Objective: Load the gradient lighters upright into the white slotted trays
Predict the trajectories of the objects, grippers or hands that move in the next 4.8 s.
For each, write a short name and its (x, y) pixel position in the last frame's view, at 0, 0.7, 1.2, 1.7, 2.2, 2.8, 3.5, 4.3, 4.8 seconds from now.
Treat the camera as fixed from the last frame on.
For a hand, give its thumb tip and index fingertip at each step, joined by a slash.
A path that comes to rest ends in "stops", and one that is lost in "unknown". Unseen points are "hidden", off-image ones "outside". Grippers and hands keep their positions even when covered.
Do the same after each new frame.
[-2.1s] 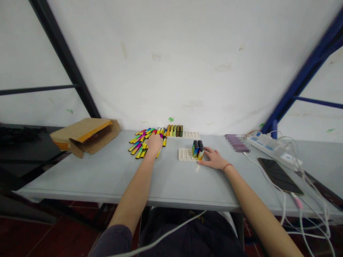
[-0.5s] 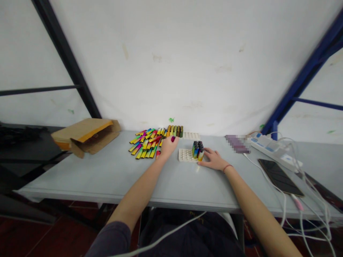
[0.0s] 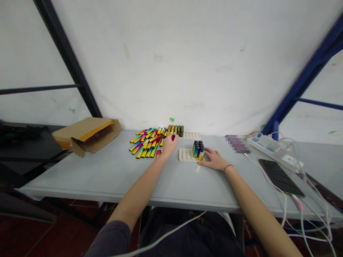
magenta gradient lighter: (173, 138) (180, 138) (179, 148) (184, 148) (196, 153) (197, 155) (197, 149) stops
white-yellow gradient lighter: hidden (163, 150) (163, 150) (163, 150) (163, 150) (163, 150) (163, 151) (169, 150) (174, 141)
left hand: (177, 136)/(177, 141) (185, 137)/(182, 136) (185, 139)/(182, 141) (187, 136)/(187, 142) (200, 154)/(199, 151) (200, 152)/(200, 151) (161, 160)/(165, 159) (167, 152)/(168, 152) (175, 132)/(176, 140)

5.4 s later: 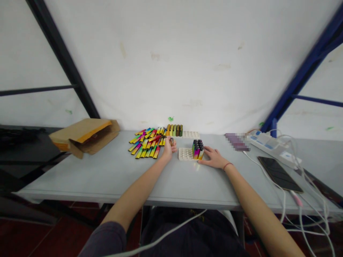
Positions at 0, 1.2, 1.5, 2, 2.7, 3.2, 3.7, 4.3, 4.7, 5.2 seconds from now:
white-yellow gradient lighter: (171, 143) (177, 143) (188, 137) (189, 139) stops
left hand: (170, 135)/(172, 144) (177, 134)/(179, 138) (189, 135)/(189, 134) (191, 139)/(193, 135) (166, 140)/(166, 141) (172, 138)/(171, 138) (173, 130)/(175, 137) (169, 132)/(171, 136) (168, 132)/(169, 136) (175, 131)/(174, 133)
right hand: (198, 162)/(199, 152) (196, 155)/(197, 145) (195, 155)/(197, 145) (195, 155)/(197, 146) (195, 155)/(197, 148) stops

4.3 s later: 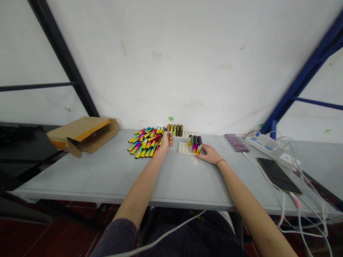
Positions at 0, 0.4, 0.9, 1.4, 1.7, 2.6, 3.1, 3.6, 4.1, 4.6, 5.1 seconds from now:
yellow gradient lighter: (169, 138) (168, 138) (171, 136) (189, 142) stops
left hand: (169, 132)/(170, 135) (168, 131)/(169, 136) (175, 131)/(174, 133) (191, 142)/(192, 140) (192, 144)/(191, 138) (166, 140)/(167, 139) (170, 143)/(170, 142) unknown

